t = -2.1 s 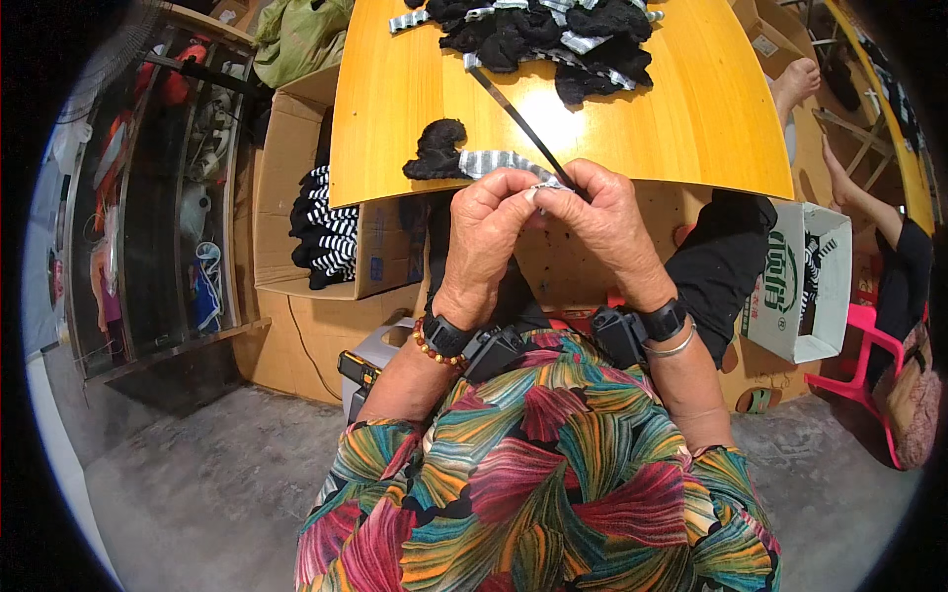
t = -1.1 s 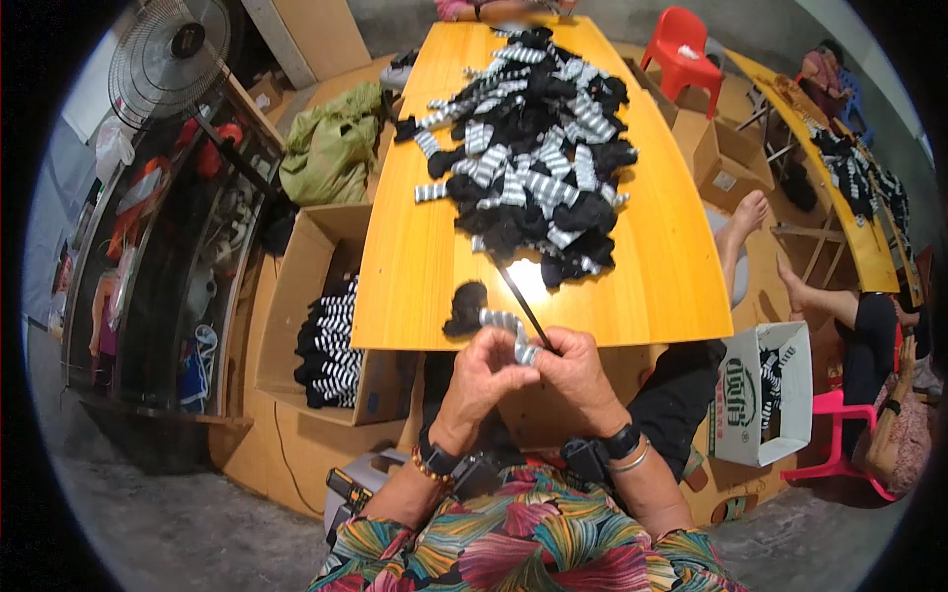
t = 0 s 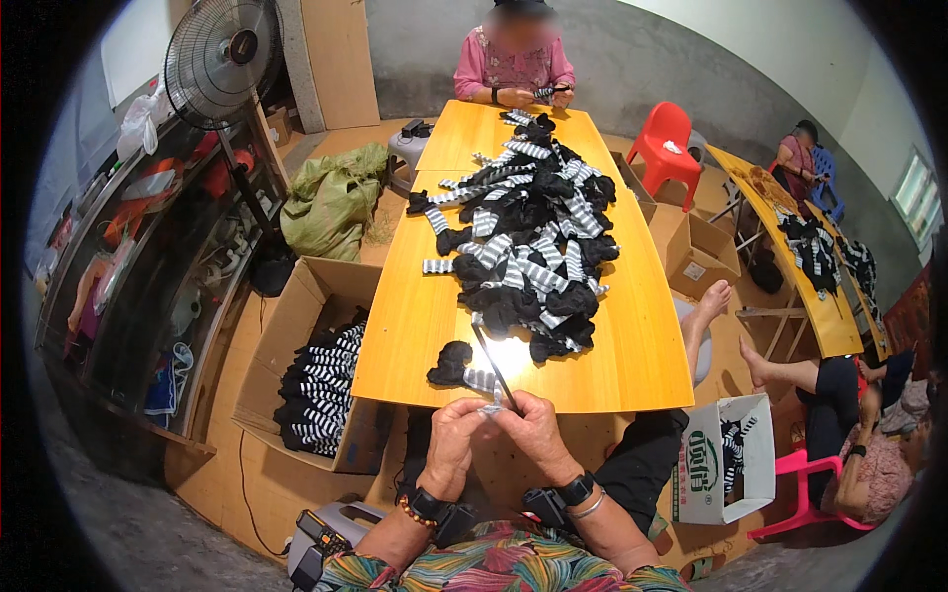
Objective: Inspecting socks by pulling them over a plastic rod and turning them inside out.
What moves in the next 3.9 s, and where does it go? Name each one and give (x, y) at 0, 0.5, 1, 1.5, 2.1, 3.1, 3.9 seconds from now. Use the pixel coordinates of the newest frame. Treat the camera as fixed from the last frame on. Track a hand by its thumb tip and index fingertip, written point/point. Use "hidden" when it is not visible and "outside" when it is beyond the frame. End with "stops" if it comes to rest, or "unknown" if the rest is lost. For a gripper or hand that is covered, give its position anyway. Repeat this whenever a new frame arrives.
black and white striped sock: (474, 379) (467, 384) (482, 394) (487, 394) (515, 385) (499, 421) (499, 424)
thin black plastic rod: (498, 373) (498, 368) (521, 391) (512, 384) (494, 386) (518, 395) (506, 385)
left hand: (483, 412)/(492, 407) (488, 413)/(496, 416) (492, 407)/(501, 413) (502, 424)/(494, 421) (499, 412)/(507, 403) (506, 443)/(515, 446) (491, 417)/(503, 426)
right hand: (494, 412)/(499, 416) (510, 407)/(504, 403) (518, 412)/(505, 419) (516, 422)/(505, 422) (512, 428)/(515, 419) (523, 423)/(521, 430) (510, 430)/(504, 440)

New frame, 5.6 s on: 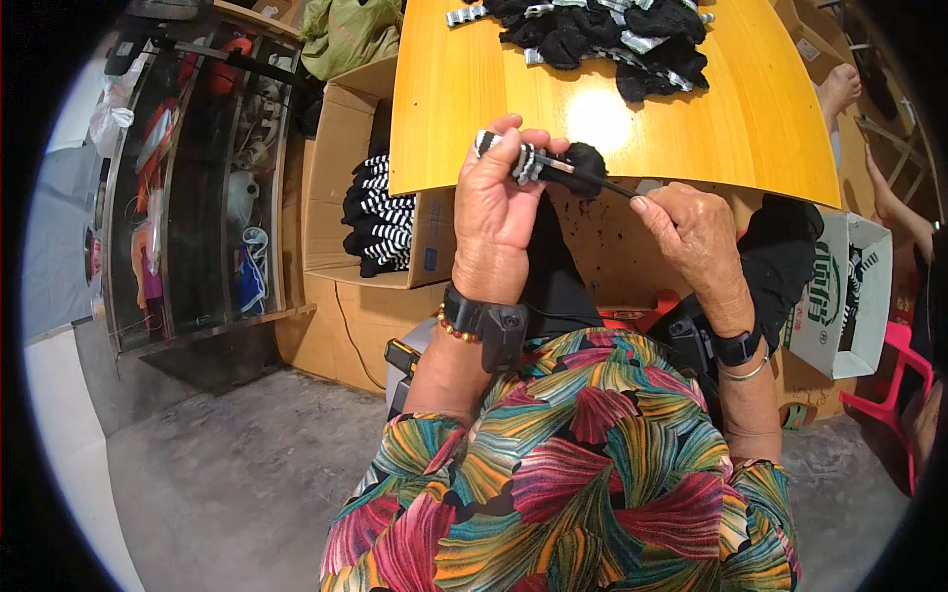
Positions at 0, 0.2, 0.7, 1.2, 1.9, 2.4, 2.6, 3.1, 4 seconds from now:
black and white striped sock: (530, 160) (545, 169) (559, 184) (491, 161) (502, 151) (527, 155) (514, 155) (495, 149) (526, 156)
thin black plastic rod: (592, 179) (594, 183) (589, 188) (584, 193) (559, 194) (576, 188) (565, 185) (580, 185) (585, 191)
left hand: (496, 128)/(511, 124) (536, 137)/(539, 129) (547, 153)/(573, 167) (455, 129)/(489, 135) (501, 141)/(536, 150) (497, 129)/(512, 114) (487, 128)/(511, 121) (462, 123)/(491, 118) (528, 135)/(535, 132)
right hand: (639, 204)/(656, 216) (640, 204)/(666, 222) (597, 216)/(605, 234) (631, 215)/(657, 238) (576, 207)/(584, 244) (582, 197)/(589, 223) (581, 197)/(593, 221) (623, 212)/(643, 234) (601, 205)/(619, 226)

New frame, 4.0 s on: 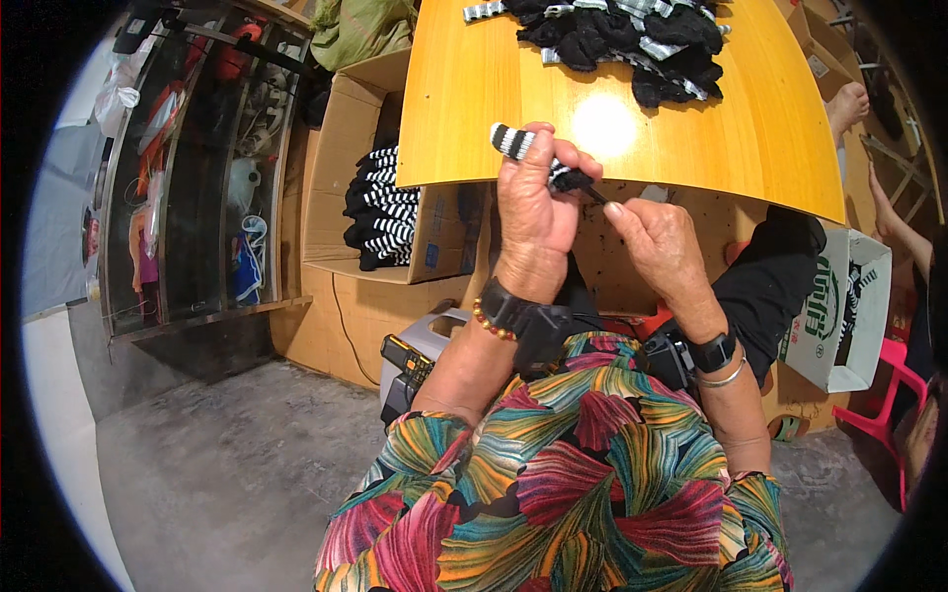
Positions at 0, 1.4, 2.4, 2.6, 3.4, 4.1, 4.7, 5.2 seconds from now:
black and white striped sock: (539, 155) (503, 143) (539, 154) (529, 151) (524, 155) (537, 153) (564, 136) (503, 138)
thin black plastic rod: (595, 194) (581, 199) (581, 195) (580, 190) (576, 202) (587, 201) (581, 201) (577, 200)
left hand: (543, 135)/(550, 132) (508, 123)/(532, 123) (501, 115)/(506, 96) (467, 103)/(498, 92) (513, 112)/(502, 86) (531, 124)/(515, 113) (583, 127)/(588, 116) (472, 109)/(510, 97)
right hand: (611, 209)/(628, 231) (611, 223)/(631, 248) (593, 206)/(600, 250) (600, 208)/(614, 234) (602, 221)/(612, 247) (608, 219)/(612, 247) (617, 193)/(615, 231) (608, 230)/(612, 251)

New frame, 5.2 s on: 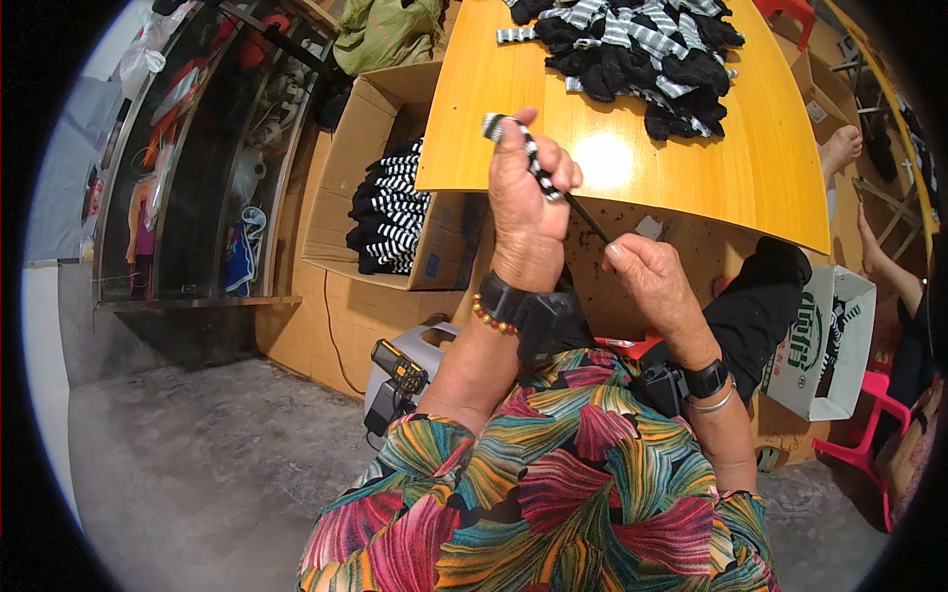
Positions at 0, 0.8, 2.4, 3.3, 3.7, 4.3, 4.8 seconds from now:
black and white striped sock: (527, 152) (524, 152) (536, 155) (548, 155) (556, 158) (569, 158) (550, 165)
left hand: (503, 122)/(538, 116) (504, 122)/(523, 118) (503, 106)/(535, 127) (481, 96)/(519, 97) (499, 92)/(546, 97) (557, 103)/(568, 107) (514, 103)/(538, 114)
right hand: (613, 248)/(614, 269) (607, 239)/(608, 261) (608, 223)/(614, 241) (605, 223)/(608, 245) (605, 221)/(608, 242) (602, 214)/(595, 244) (597, 216)/(596, 235)

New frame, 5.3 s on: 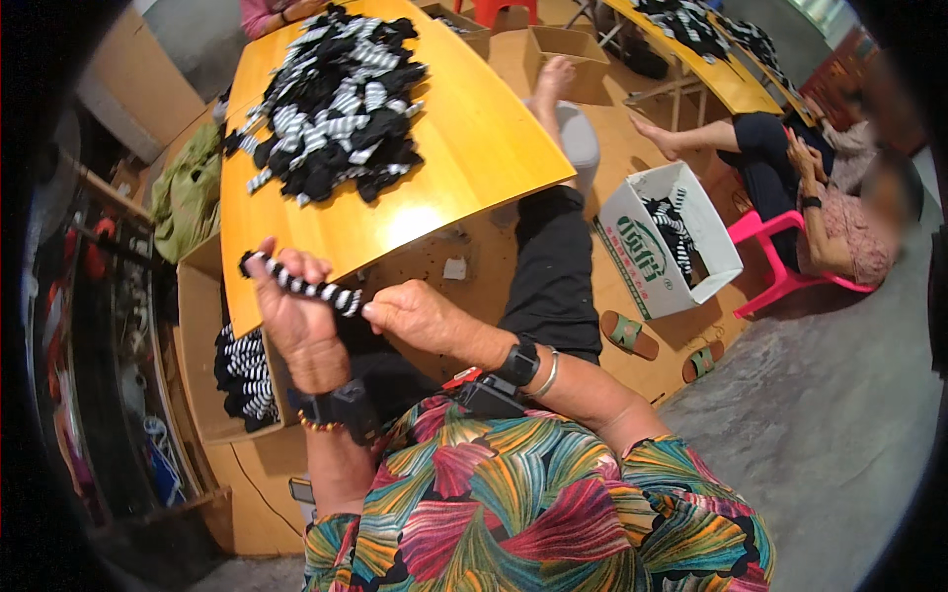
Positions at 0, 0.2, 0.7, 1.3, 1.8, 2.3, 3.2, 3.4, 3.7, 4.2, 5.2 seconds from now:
black and white striped sock: (304, 287) (305, 292) (363, 257) (344, 261) (339, 276) (352, 268) (335, 271) (354, 269) (339, 261) (359, 262) (342, 277)
left hand: (257, 254)/(277, 240) (248, 258)/(271, 249) (342, 222)/(360, 212) (304, 231)/(316, 220) (296, 247)/(306, 245) (299, 246)/(309, 235) (296, 240)/(294, 224) (323, 233)/(318, 210) (302, 246)/(330, 225) (331, 237)/(357, 244) (300, 248)/(327, 244)
right hand: (372, 310)/(383, 327) (372, 317)/(389, 329) (401, 291)/(404, 304) (397, 285)/(409, 295) (394, 298)/(408, 306) (420, 295)/(434, 303) (402, 294)/(416, 304) (399, 288)/(413, 300) (393, 285)/(397, 307) (399, 277)/(410, 283) (389, 300)/(394, 319)

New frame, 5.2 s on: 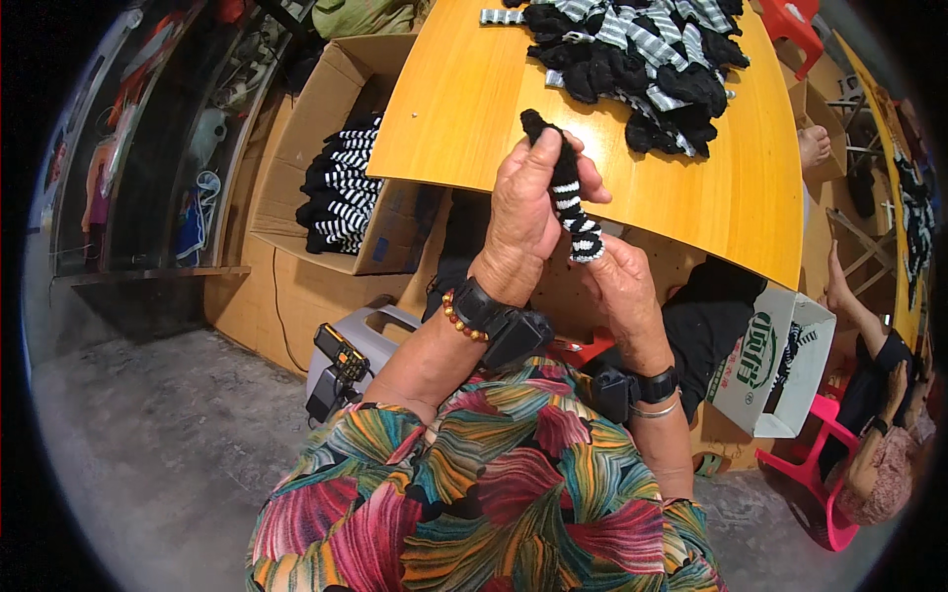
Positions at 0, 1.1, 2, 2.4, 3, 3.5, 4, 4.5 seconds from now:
black and white striped sock: (564, 189) (554, 179) (551, 175) (565, 175) (580, 169) (595, 196) (584, 193) (581, 196)
left hand: (550, 130)/(577, 149) (504, 118)/(539, 104) (480, 99)/(540, 103) (518, 117)/(569, 125) (519, 130)/(527, 112) (577, 154)/(581, 132) (560, 147)/(554, 129) (572, 158)/(555, 127)
right hand: (589, 246)/(575, 264) (578, 252)/(569, 272) (585, 248)/(590, 264) (584, 235)/(573, 250) (598, 238)/(590, 253) (623, 255)/(623, 264) (621, 262)/(625, 276) (603, 257)/(595, 278)

